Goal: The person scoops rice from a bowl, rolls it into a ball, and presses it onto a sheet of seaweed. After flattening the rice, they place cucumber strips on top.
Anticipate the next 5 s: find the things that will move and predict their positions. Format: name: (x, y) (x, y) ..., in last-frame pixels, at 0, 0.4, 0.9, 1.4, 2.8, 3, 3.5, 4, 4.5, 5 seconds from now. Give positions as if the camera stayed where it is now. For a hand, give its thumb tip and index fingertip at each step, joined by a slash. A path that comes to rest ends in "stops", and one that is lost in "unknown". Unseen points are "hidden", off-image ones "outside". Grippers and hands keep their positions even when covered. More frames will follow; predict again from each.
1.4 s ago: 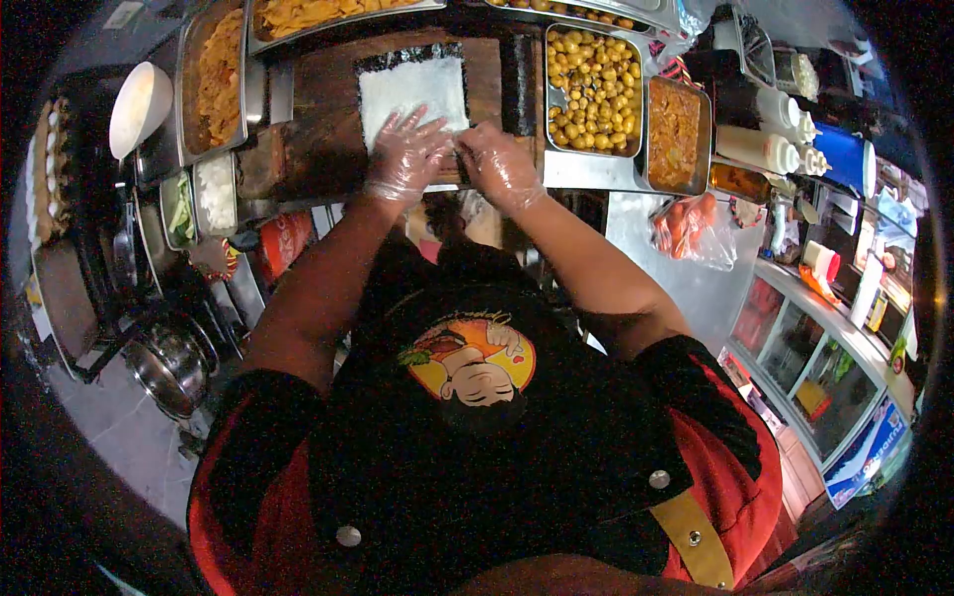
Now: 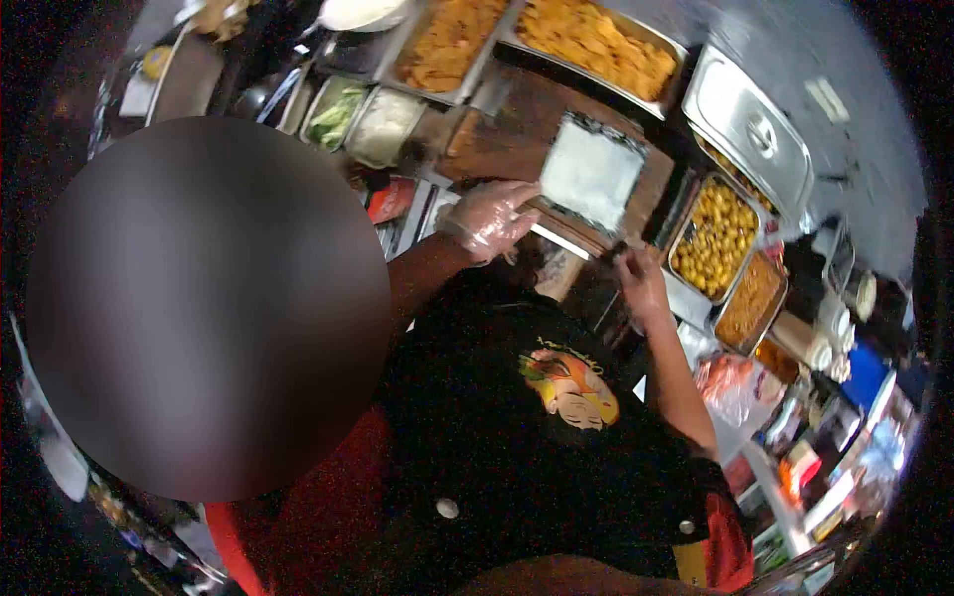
left hand: (533, 211)/(533, 187) (338, 137)/(332, 129) (342, 103)/(337, 103) (357, 106)/(353, 104) (330, 96)/(336, 95) (332, 97)/(337, 93) (357, 90)/(352, 96) (373, 96)/(362, 96) (374, 95)/(364, 93) (359, 102)/(346, 98)
right hand: (616, 254)/(622, 248) (500, 271)/(468, 201) (232, 333)/(203, 286) (343, 199)/(324, 152) (571, 198)/(575, 183) (575, 207)/(578, 192) (604, 238)/(609, 226) (602, 250)/(606, 232) (597, 238)/(603, 226) (591, 225)/(599, 214)

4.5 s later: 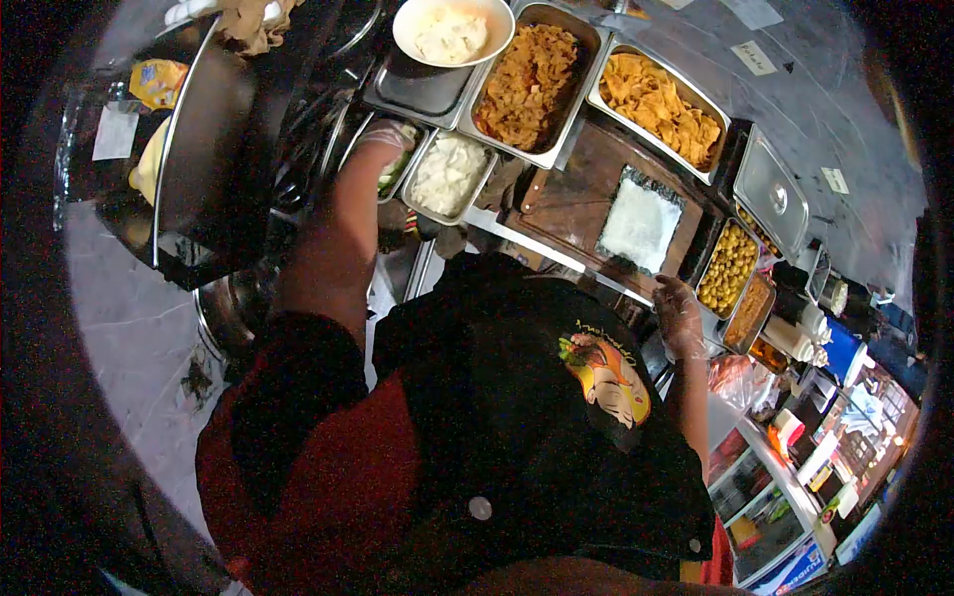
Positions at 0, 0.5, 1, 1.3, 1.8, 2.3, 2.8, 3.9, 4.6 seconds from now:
pale green cucumber strips: hidden (378, 147) (513, 197) (647, 240) (668, 247) (662, 241) stops
left hand: (410, 127)/(393, 123) (392, 135)/(371, 127) (482, 170)/(492, 179) (624, 221)/(616, 225) (635, 226)/(636, 218) (619, 202)/(607, 192) (633, 206)/(630, 196) (632, 232)/(634, 224) (632, 231)/(633, 223)
right hand: (655, 288)/(657, 275) (654, 280)/(656, 267) (591, 253)/(590, 233) (629, 240)/(621, 241) (661, 247)/(658, 237) (665, 240)/(659, 230) (675, 252)/(678, 240) (659, 251)/(662, 234) (656, 248)/(661, 233)

